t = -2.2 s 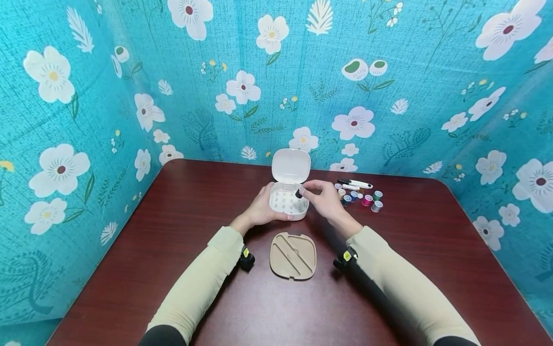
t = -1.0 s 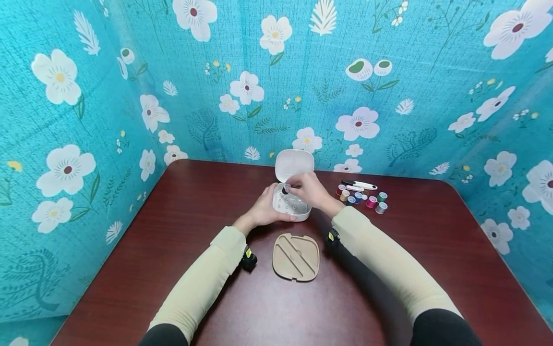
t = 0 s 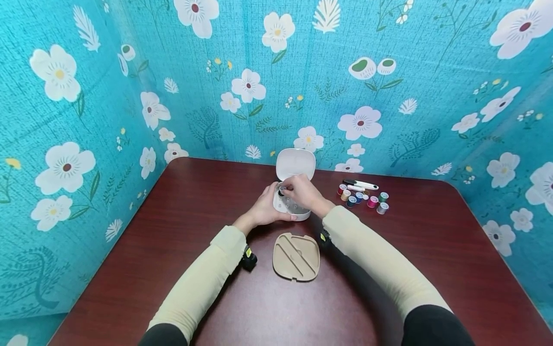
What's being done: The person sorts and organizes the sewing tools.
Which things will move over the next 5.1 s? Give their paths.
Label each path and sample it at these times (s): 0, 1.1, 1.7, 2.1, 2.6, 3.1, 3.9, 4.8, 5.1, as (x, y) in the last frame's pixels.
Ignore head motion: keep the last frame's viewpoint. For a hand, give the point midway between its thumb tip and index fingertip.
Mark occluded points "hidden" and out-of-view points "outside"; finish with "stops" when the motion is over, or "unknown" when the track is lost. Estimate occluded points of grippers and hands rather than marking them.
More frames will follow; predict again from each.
right hand: (285, 189) (290, 194) (295, 193) (301, 196) (306, 196) (314, 199) (320, 208) (350, 202) (358, 200)

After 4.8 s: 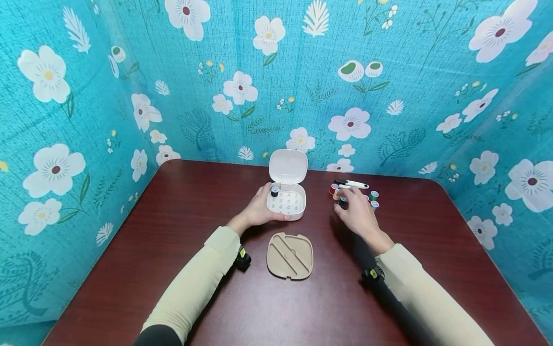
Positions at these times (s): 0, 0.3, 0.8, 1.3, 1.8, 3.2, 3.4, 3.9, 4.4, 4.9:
dark blue thread spool: (343, 202) (343, 202) (343, 200) (343, 200) (342, 201) (322, 197) (320, 197) (316, 197) (310, 196) (302, 194)
right hand: (341, 201) (349, 199) (350, 199) (347, 198) (347, 198) (330, 193) (327, 193) (323, 193) (317, 192) (309, 190)

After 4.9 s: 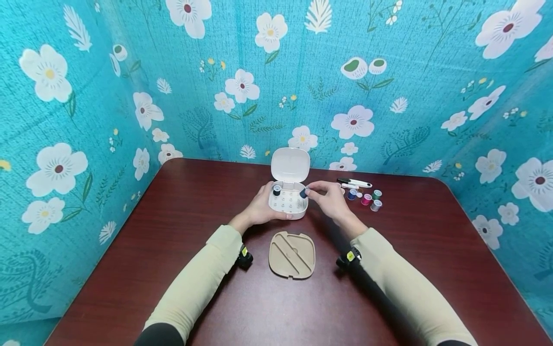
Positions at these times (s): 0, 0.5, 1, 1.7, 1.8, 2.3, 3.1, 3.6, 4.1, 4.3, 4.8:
dark blue thread spool: (304, 193) (300, 191) (296, 188) (289, 189) (289, 188) (286, 190) stops
right hand: (311, 189) (308, 187) (301, 183) (294, 185) (294, 185) (292, 187) (289, 188) (287, 188) (289, 190) (291, 190) (294, 192)

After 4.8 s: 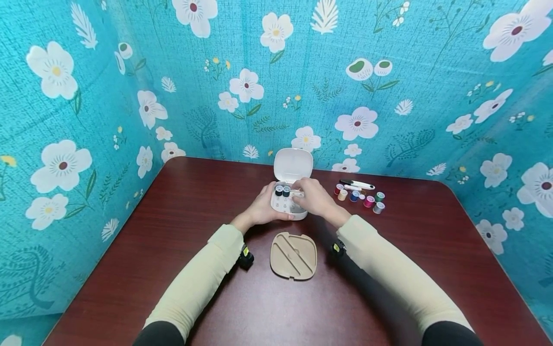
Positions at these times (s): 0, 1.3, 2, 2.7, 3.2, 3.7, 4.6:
right hand: (296, 193) (308, 196) (315, 201) (331, 202) (344, 198) (348, 193) (347, 191)

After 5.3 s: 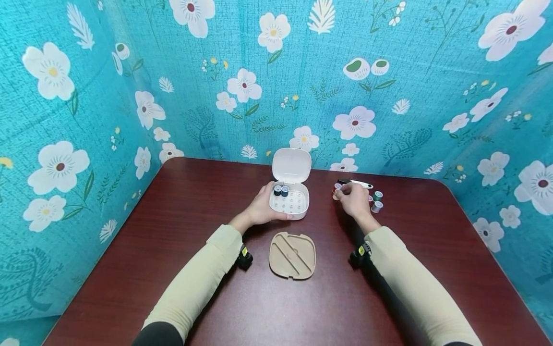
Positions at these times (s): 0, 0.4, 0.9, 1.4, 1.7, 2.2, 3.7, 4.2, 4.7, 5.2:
beige thread spool: (337, 195) (336, 195) (329, 195) (323, 193) (319, 191) (314, 190) (300, 187) (296, 187) (293, 190) (292, 191)
right hand: (344, 190) (343, 192) (337, 192) (331, 189) (327, 188) (321, 187) (306, 184) (303, 184) (298, 188) (296, 190)

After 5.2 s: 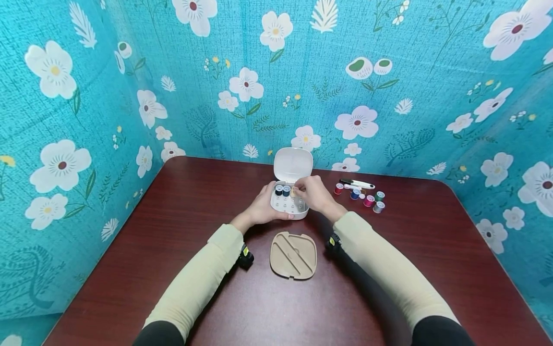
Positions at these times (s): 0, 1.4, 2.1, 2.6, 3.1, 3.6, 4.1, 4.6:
right hand: (298, 190) (296, 192) (299, 190) (308, 192) (312, 195) (319, 198) (335, 191) (343, 185)

